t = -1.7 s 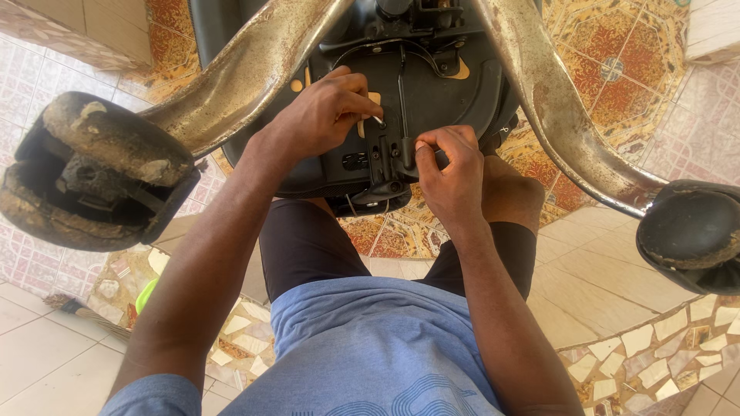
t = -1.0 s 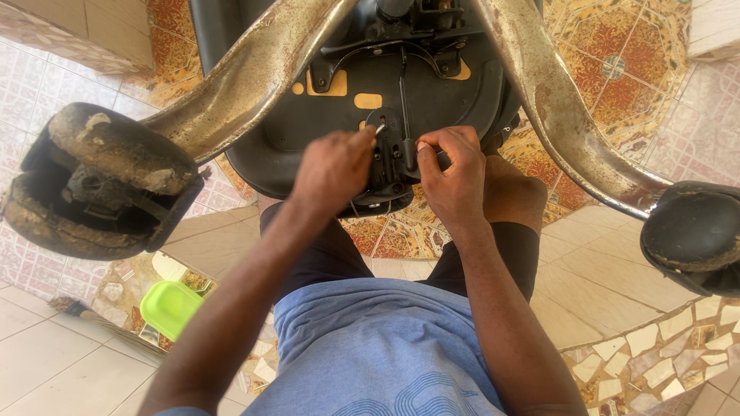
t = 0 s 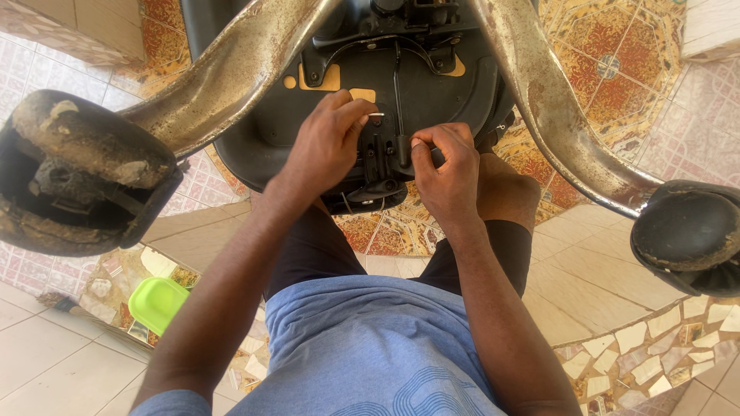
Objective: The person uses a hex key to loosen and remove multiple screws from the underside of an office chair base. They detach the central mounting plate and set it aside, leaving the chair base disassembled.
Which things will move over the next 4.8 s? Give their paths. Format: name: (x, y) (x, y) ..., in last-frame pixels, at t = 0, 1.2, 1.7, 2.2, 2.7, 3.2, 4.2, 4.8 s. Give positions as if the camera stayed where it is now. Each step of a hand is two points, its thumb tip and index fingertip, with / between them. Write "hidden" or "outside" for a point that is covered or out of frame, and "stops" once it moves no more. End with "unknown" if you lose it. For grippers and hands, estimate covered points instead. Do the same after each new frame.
left hand: (364, 119)/(370, 114) (370, 114)/(378, 110) (350, 118)/(370, 115) (387, 146)/(378, 135) (360, 121)/(376, 113) (360, 116)/(378, 109) (384, 141)/(374, 127) (359, 123)/(379, 112)

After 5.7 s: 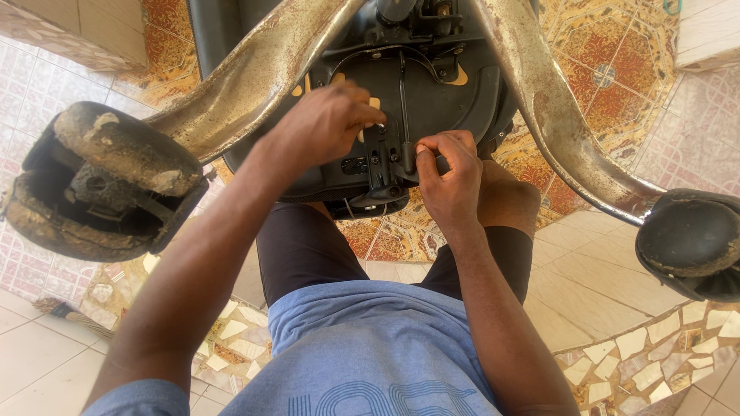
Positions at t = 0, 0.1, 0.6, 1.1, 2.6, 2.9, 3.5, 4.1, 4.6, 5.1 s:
silver hex key: (380, 125) (378, 128) (379, 128) (378, 147) (391, 112) (392, 111) (386, 123) hidden hidden hidden
left hand: (368, 122)/(383, 120) (367, 130)/(381, 117) (379, 145)/(371, 126) (371, 153)/(378, 142) (388, 143)/(373, 117) (388, 143)/(373, 117) (389, 148)/(378, 116) (388, 126)/(380, 127) (380, 125)/(375, 128) (382, 134)/(374, 128)
right hand: (424, 149)/(421, 148) (425, 148)/(421, 147) (420, 149)/(417, 148) (386, 158)/(384, 126) (391, 111)/(391, 108) (389, 110)/(391, 107) (387, 125)/(383, 120) (379, 111)/(409, 140) (378, 109)/(392, 135) (389, 130)/(376, 132)

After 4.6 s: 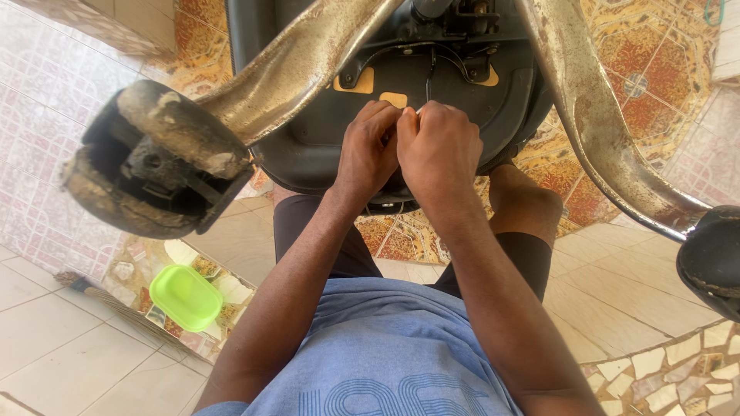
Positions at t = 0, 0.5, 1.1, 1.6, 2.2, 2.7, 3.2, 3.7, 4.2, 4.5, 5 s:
silver hex key: hidden hidden (413, 121) (413, 122) (419, 116) (406, 132) (414, 130) (412, 123) (432, 110) (437, 109) (438, 127)
left hand: (407, 124)/(402, 127) (408, 133)/(401, 127) (416, 131)/(394, 131) (413, 137)/(396, 130) (412, 133)/(395, 134) (410, 136)/(405, 131) (401, 146)/(402, 109) (399, 148)/(391, 122) (397, 146)/(388, 122) (398, 147)/(389, 123) (397, 139)/(392, 110)
right hand: (407, 108)/(419, 135) (418, 130)/(403, 131) (401, 123)/(423, 130) (426, 119)/(413, 116) (407, 121)/(423, 126) (401, 146)/(403, 125) (403, 142)/(425, 130) (436, 121)/(409, 119) (411, 115)/(454, 130) (423, 116)/(442, 131) (485, 108)/(471, 107)

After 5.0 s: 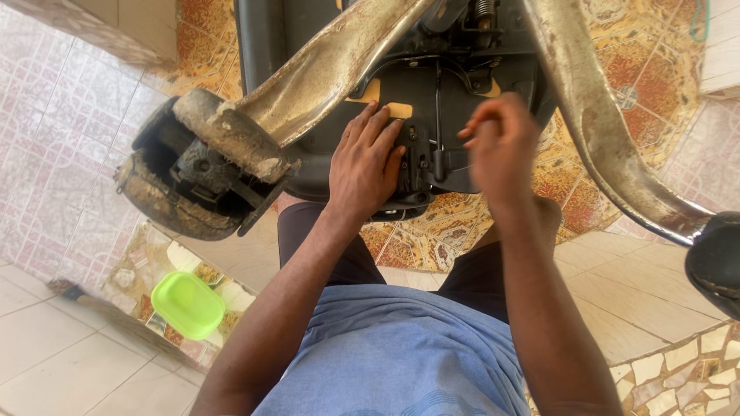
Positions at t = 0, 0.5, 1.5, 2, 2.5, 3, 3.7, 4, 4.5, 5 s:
silver hex key: (442, 134) (442, 149) (461, 128) (437, 106) (427, 112) (412, 143) (421, 131) (429, 133) (430, 107) (427, 110)
left hand: (402, 144)/(397, 117) (403, 146)/(400, 121) (404, 147)/(400, 123) (413, 148)/(398, 122) (415, 148)/(399, 121) (405, 148)/(407, 122) (414, 144)/(412, 131) (406, 143)/(411, 123) (421, 137)/(419, 124) (416, 134)/(419, 127)
right hand: (488, 115)/(474, 114) (446, 149)/(456, 146) (474, 106)/(471, 100) (437, 109)/(443, 111) (425, 115)/(430, 115) (418, 136)/(407, 137) (428, 139)/(419, 118) (440, 134)/(428, 130) (438, 100)/(434, 95) (424, 122)/(431, 110)

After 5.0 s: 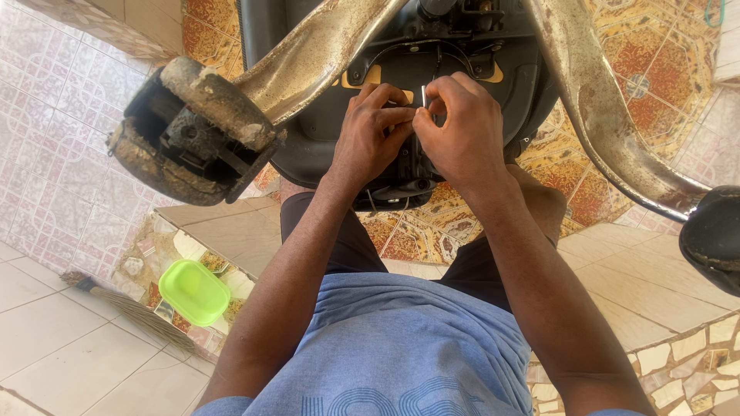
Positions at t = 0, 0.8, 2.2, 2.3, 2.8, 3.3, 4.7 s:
silver hex key: (424, 97) (422, 117) (413, 125) (416, 109) (427, 111) (438, 112) (426, 112)
right hand: (422, 110)/(428, 97) (413, 127)/(430, 110) (420, 112)/(409, 120) (408, 116)/(426, 105) (434, 111)/(423, 118) (423, 120)/(439, 96) (436, 117)/(420, 97)

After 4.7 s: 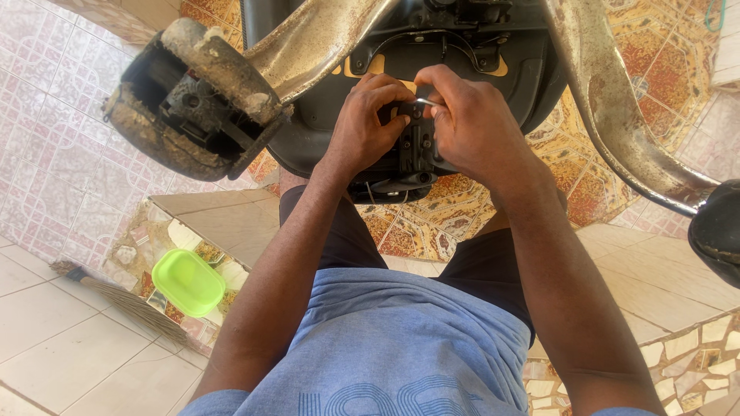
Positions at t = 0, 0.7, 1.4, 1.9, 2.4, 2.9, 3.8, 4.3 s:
silver hex key: (427, 102) (424, 95) (423, 106) (428, 98) (433, 89) (434, 89) (434, 88) hidden
left hand: (406, 119)/(408, 104) (408, 118)/(410, 102) (406, 118)/(409, 100) (370, 85)/(368, 60) (366, 77)/(362, 54) (368, 79)/(369, 55) stops
right hand: (437, 107)/(422, 86) (436, 97)/(420, 91) (443, 105)/(411, 101) (430, 96)/(416, 100) (427, 97)/(429, 80) (411, 121)/(407, 115) (425, 99)/(432, 66) (416, 118)/(412, 110)

